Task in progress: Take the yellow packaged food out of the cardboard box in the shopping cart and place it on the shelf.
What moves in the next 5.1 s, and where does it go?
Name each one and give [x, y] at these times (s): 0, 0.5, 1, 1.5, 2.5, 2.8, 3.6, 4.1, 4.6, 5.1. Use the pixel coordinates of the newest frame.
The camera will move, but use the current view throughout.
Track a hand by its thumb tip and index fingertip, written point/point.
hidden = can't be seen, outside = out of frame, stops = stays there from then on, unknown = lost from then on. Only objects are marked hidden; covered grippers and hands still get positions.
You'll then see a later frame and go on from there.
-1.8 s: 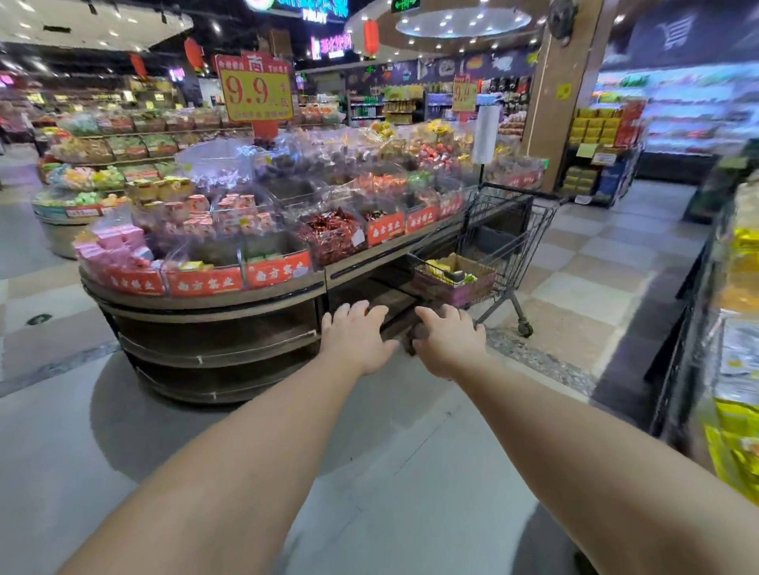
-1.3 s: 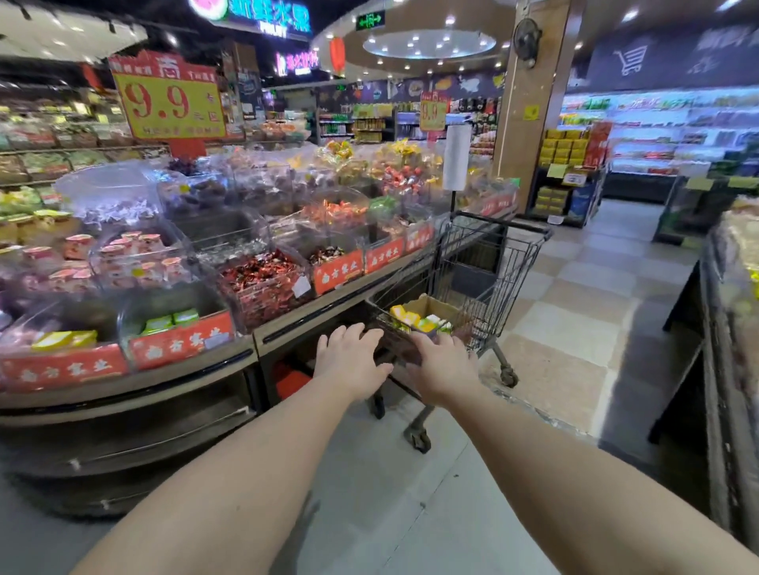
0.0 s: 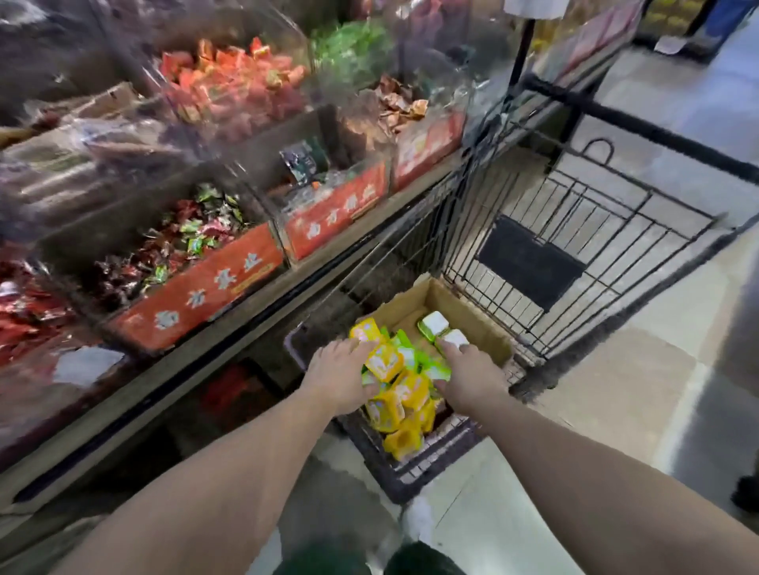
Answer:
yellow lidded food tub: [410, 389] [410, 389] [408, 386] [410, 363] outside outside outside outside outside outside
yellow lidded food tub: [384, 410] [388, 409] [387, 413] [373, 380] outside outside outside outside outside outside
left hand: [381, 387]/[373, 339] [378, 410]/[384, 379] [377, 413]/[386, 395] [374, 370]/[363, 377] outside outside outside outside outside outside
right hand: [429, 378]/[438, 335] [412, 402]/[428, 364] [401, 403]/[422, 374] [404, 388]/[425, 351] outside outside outside outside outside outside

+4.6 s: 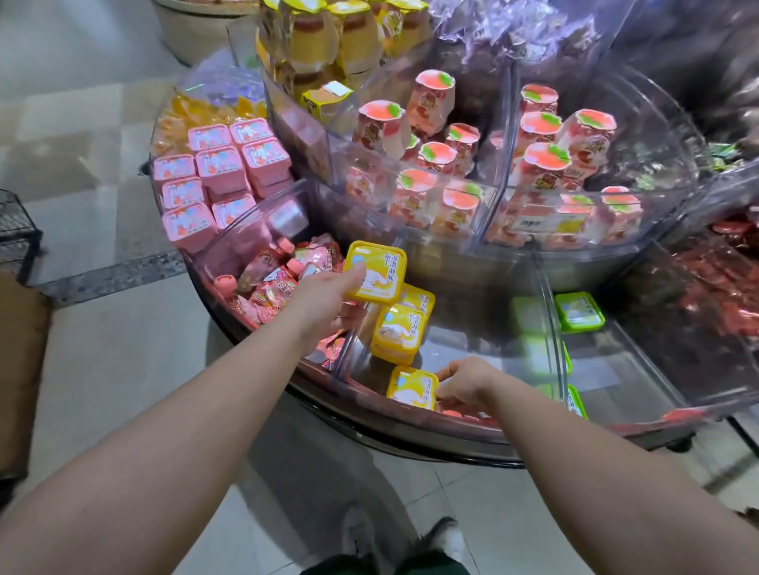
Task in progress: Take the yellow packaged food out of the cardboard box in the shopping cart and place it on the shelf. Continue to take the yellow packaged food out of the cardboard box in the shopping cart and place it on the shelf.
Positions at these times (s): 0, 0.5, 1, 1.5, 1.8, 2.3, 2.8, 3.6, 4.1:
yellow lidded food tub: [413, 389] [378, 377] [378, 377] hidden hidden hidden hidden hidden hidden
yellow lidded food tub: [375, 272] [391, 278] [417, 340] [380, 371] [380, 371] [394, 379] stops
left hand: [366, 267]/[367, 282] [384, 270]/[378, 287] [404, 297]/[383, 300] [378, 305]/[377, 270] [377, 302]/[379, 269] [465, 277]/[454, 244] outside outside outside
right hand: [442, 396]/[433, 388] [421, 349]/[416, 350] [427, 344]/[422, 339] [390, 380]/[392, 384] [399, 381]/[403, 378] [523, 309]/[534, 265] outside outside outside

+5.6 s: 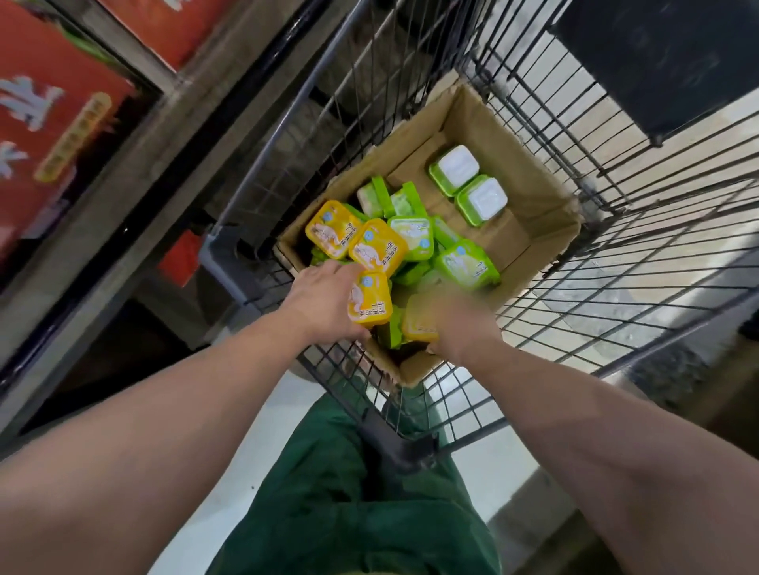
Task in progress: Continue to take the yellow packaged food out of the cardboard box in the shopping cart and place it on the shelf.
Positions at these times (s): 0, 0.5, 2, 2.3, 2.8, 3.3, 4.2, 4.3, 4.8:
yellow lidded food tub: [370, 298] [353, 300] hidden outside outside outside outside outside outside
yellow lidded food tub: [420, 322] [418, 309] outside outside outside outside outside outside outside
left hand: [372, 333]/[363, 259] [340, 348]/[361, 248] outside outside outside outside outside outside outside
right hand: [425, 349]/[434, 289] [413, 361]/[425, 270] outside outside outside outside outside outside outside

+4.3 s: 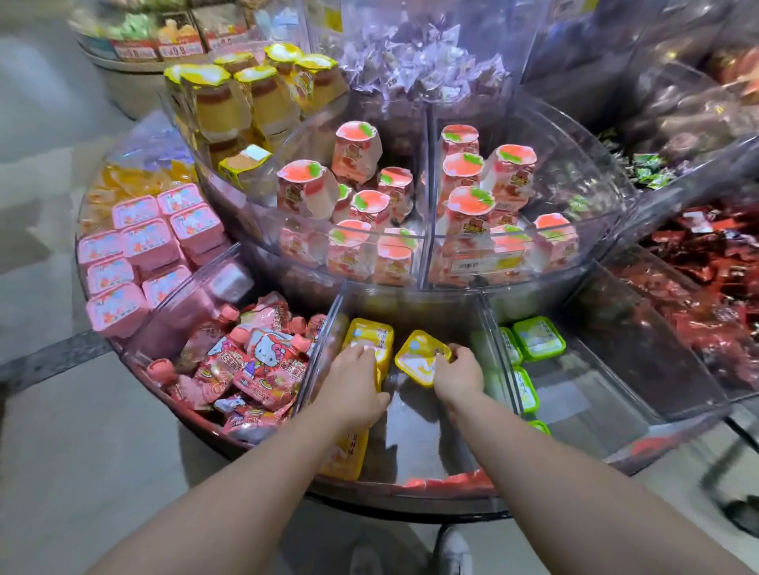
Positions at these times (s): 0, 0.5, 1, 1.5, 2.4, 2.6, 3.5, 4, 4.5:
left hand: [392, 390]/[372, 348] [389, 392]/[373, 341] [393, 367]/[375, 327] [748, 405]/[697, 358] outside outside outside outside outside
right hand: [442, 356]/[451, 347] [414, 377]/[429, 353] [418, 385]/[432, 345] outside outside outside outside outside outside

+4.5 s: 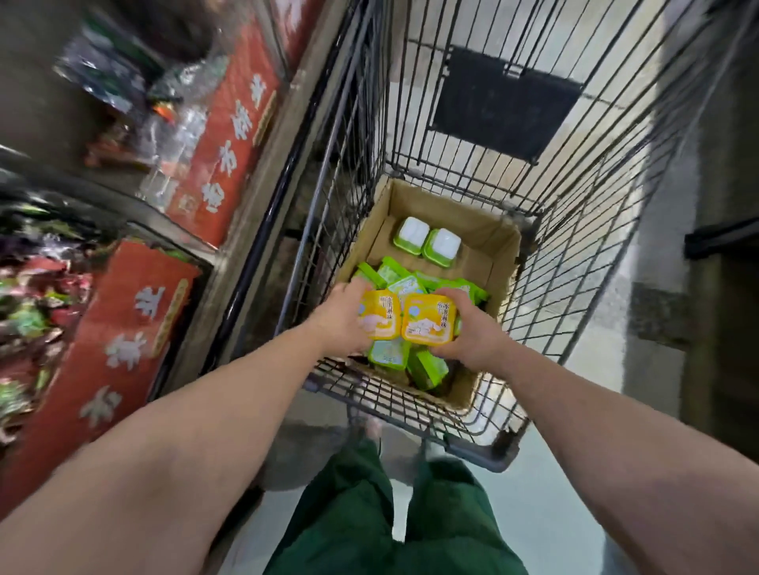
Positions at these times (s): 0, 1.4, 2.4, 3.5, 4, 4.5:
yellow lidded food tub: [378, 314] hidden outside outside stops
yellow lidded food tub: [428, 319] hidden outside outside outside outside

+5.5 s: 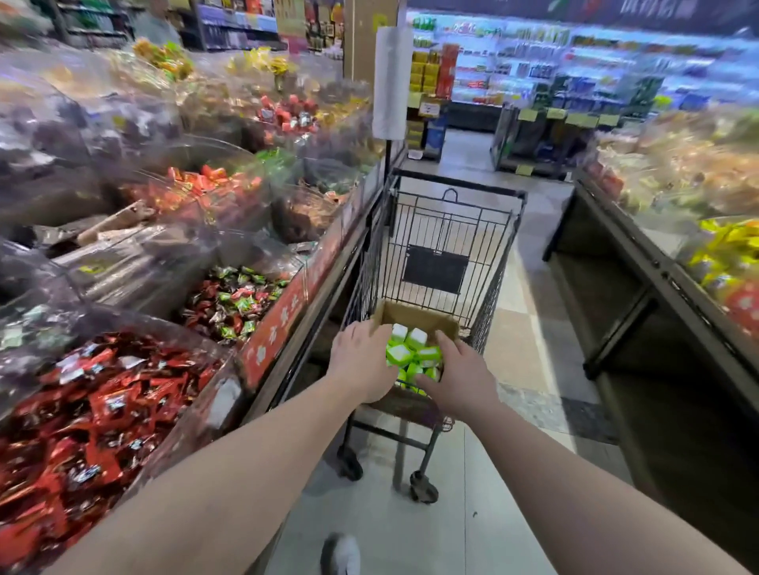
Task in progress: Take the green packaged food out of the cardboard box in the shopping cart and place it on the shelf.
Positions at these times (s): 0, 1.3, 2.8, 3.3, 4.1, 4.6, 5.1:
green lidded food tub: hidden [402, 341] [307, 381] outside outside outside outside
green lidded food tub: hidden [426, 343] [349, 340] outside outside outside outside
left hand: [396, 364]/[389, 328] [410, 351]/[387, 336] [333, 402]/[282, 379] outside outside outside outside
right hand: [413, 373]/[438, 329] [431, 352]/[432, 339] [365, 372]/[329, 329] outside outside outside outside

